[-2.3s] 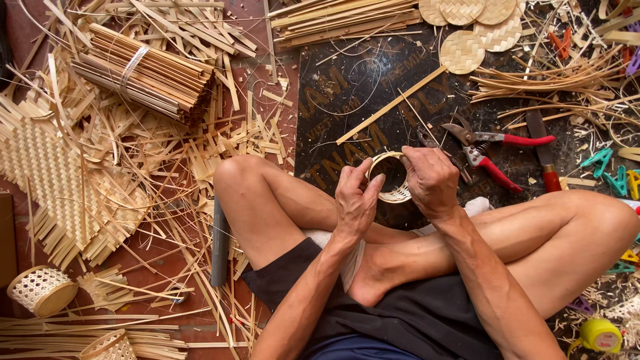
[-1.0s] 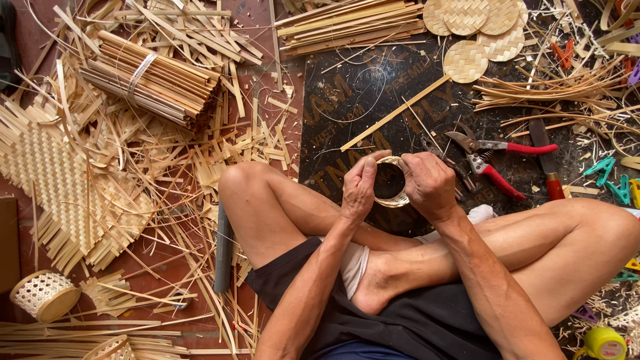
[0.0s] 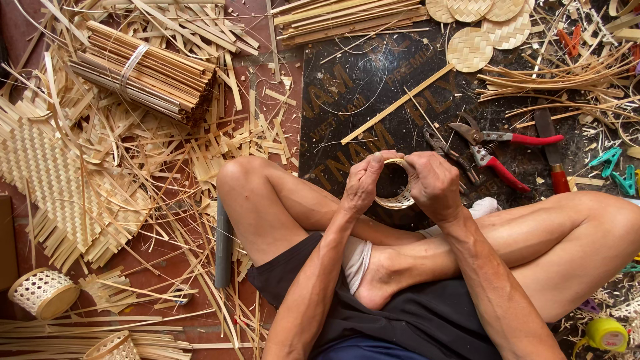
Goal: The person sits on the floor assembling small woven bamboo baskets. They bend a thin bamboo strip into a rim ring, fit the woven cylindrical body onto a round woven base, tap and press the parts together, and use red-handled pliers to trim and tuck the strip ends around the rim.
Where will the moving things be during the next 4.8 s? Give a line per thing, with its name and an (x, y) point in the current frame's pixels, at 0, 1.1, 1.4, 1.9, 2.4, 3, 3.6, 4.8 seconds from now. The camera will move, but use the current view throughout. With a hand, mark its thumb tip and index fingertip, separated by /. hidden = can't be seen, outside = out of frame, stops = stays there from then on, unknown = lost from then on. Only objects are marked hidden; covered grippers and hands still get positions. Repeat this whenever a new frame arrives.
open-weave cylindrical bamboo basket body: (395, 184) (394, 188) (397, 186) (390, 181) (387, 182) (391, 187) (361, 202) (321, 235)
left hand: (380, 153)/(400, 154) (383, 156)/(401, 158) (380, 159)/(393, 157) (376, 160)/(384, 146) (375, 156)/(383, 145) (373, 158)/(372, 139) (336, 214)/(337, 206) (322, 254)/(321, 236)
right hand: (402, 162)/(408, 158) (404, 164)/(409, 161) (409, 175)/(421, 164) (403, 161)/(404, 155) (399, 160)/(407, 159) (419, 161)/(414, 158) (384, 218)/(380, 175) (350, 250)/(350, 203)

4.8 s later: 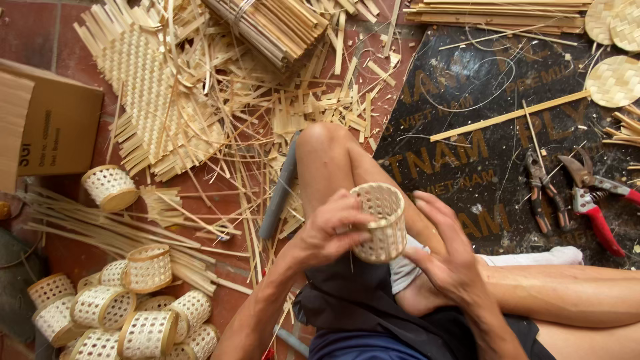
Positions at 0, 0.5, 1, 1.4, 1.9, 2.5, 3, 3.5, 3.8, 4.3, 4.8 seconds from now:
open-weave cylindrical bamboo basket body: (379, 222) (428, 283) (436, 273) (446, 277) (477, 263) (454, 272) (446, 265) (440, 235) (447, 220) (447, 217) (456, 208)
left hand: (373, 240)/(379, 223) (395, 324)/(384, 311) (414, 316)/(425, 302) (422, 326)/(439, 297) (413, 327)/(414, 326) (431, 311)/(470, 264) (417, 306)/(457, 263) (406, 245)/(415, 231) (426, 247)/(427, 234) (427, 236)/(427, 221) (436, 234)/(436, 212)
right hand: (402, 246)/(419, 200) (446, 327)/(452, 322) (430, 318)/(436, 304) (435, 327)/(454, 324) (472, 314)/(471, 302) (448, 309)/(454, 309) (444, 322)/(447, 303) (481, 251)/(473, 231) (444, 254)/(462, 229) (443, 239)/(458, 226) (485, 228)/(474, 213)

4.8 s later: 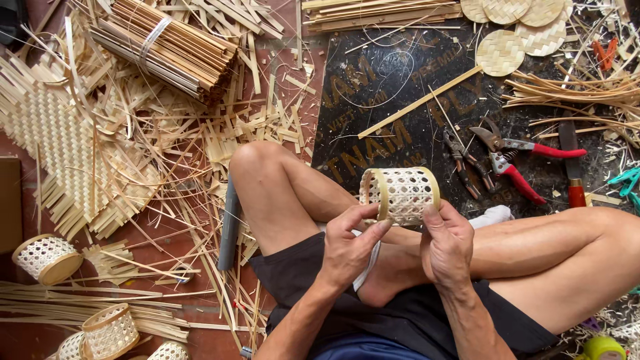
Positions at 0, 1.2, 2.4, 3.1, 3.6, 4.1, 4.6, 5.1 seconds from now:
open-weave cylindrical bamboo basket body: (400, 196) (394, 173) (402, 171) (405, 172) (407, 172) stops
round woven bamboo base: (500, 53) (491, 65) (413, 174) stops
left hand: (387, 225)/(382, 204) (378, 162)/(370, 144) (384, 176)/(383, 158) (388, 182)/(383, 161) (397, 181)/(385, 156) (400, 178)/(385, 153) (402, 176)/(389, 156) (404, 180)/(391, 162)
right hand: (429, 208)/(418, 196) (504, 60)/(512, 56) (431, 181)/(435, 171) (425, 181)/(433, 172) (413, 180)/(425, 161) (412, 177)/(438, 159) (413, 177)/(429, 160) (407, 172)/(432, 156)

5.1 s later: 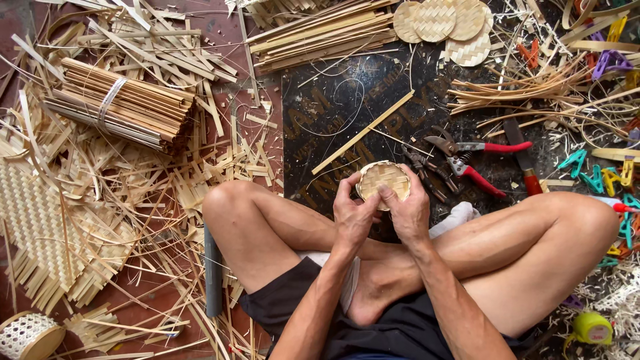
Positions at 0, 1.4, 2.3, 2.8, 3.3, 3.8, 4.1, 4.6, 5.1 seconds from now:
open-weave cylindrical bamboo basket body: (383, 184) (382, 182) (380, 181) (377, 189) (361, 206) (369, 214) stops
round woven bamboo base: (383, 185) (382, 183) (380, 183) (376, 195) (362, 207) (369, 216) stops
left hand: (378, 193)/(364, 178) (368, 196)/(356, 179) (368, 191)/(356, 179) (355, 195)/(358, 175) (359, 196)/(355, 179) (366, 201)/(363, 186) (370, 203)/(367, 188) stops
right hand: (379, 186)/(401, 166) (373, 186)/(402, 163) (370, 189)/(399, 165) (374, 193)/(402, 156) (383, 208)/(389, 193) (376, 201)/(372, 188) (376, 199)/(374, 189) stops

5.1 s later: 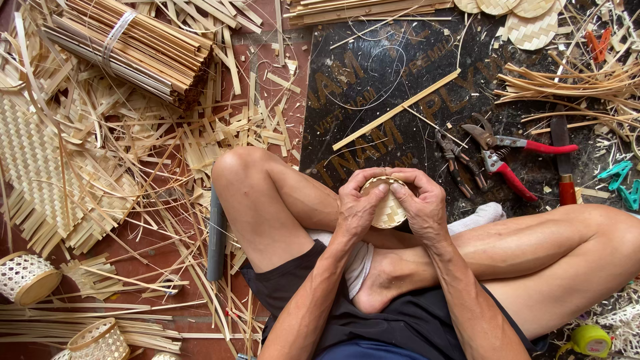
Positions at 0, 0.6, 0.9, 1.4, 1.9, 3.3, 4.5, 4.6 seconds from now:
open-weave cylindrical bamboo basket body: (384, 201) (384, 200) (385, 198) (385, 197) (391, 202) (376, 200) (406, 194) (409, 195)
round woven bamboo base: (384, 203) (384, 202) (386, 201) (386, 200) (392, 204) (378, 202) (408, 196) (410, 198)
red-handled pruning shears: (501, 153) (501, 153) (501, 153) (501, 153) (501, 153) (501, 153) (477, 178) (480, 178)
left hand: (385, 185)/(385, 173) (385, 184)/(386, 173) (384, 183)/(384, 170) (385, 179)/(385, 167) (395, 187)/(394, 159) (372, 183)/(375, 172) (396, 173)/(398, 163) (398, 175)/(399, 164)
right hand: (392, 185)/(391, 176) (392, 182)/(391, 175) (392, 180)/(393, 174) (392, 178)/(393, 170) (407, 186)/(402, 180) (584, 115)/(583, 113) (459, 187)/(460, 173) (459, 187)/(462, 175)

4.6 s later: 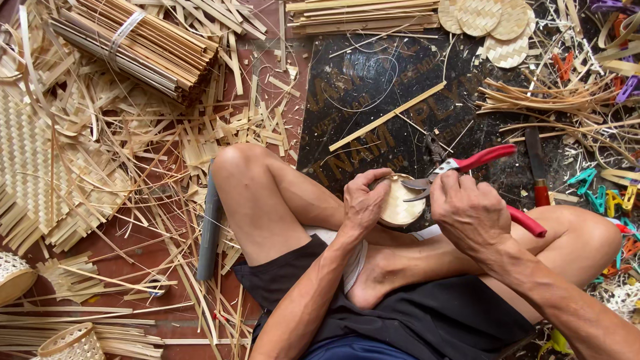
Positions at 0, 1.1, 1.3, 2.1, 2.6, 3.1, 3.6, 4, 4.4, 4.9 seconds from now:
open-weave cylindrical bamboo basket body: (398, 201) (391, 211) (399, 215) (410, 216) (417, 219) (421, 219) (415, 222) (407, 225) (381, 191) (379, 199)
round woven bamboo base: (399, 203) (392, 212) (400, 216) (410, 218) (418, 222) (422, 221) (416, 223) (408, 226) (382, 192) (380, 201)
red-handled pruning shears: (464, 182) (504, 181) (496, 169) (485, 190) (476, 203) (483, 205) (487, 208) (478, 163) (467, 161) (469, 158)
left hand: (387, 181)/(388, 171) (380, 193)/(372, 167) (391, 195)/(388, 173) (401, 198)/(399, 186) (408, 200)/(408, 190) (410, 204)/(413, 190) (410, 204)/(410, 192) (408, 203)/(405, 194) (381, 169)/(375, 164) (368, 177)/(364, 165)
right hand: (445, 191)/(447, 179) (487, 181)/(490, 176) (486, 157)/(489, 155) (477, 188)/(470, 172) (468, 209)/(460, 187) (467, 206)/(464, 187) (461, 203)/(465, 183) (467, 157)/(470, 150) (437, 164)/(445, 147) (404, 178)/(400, 175)

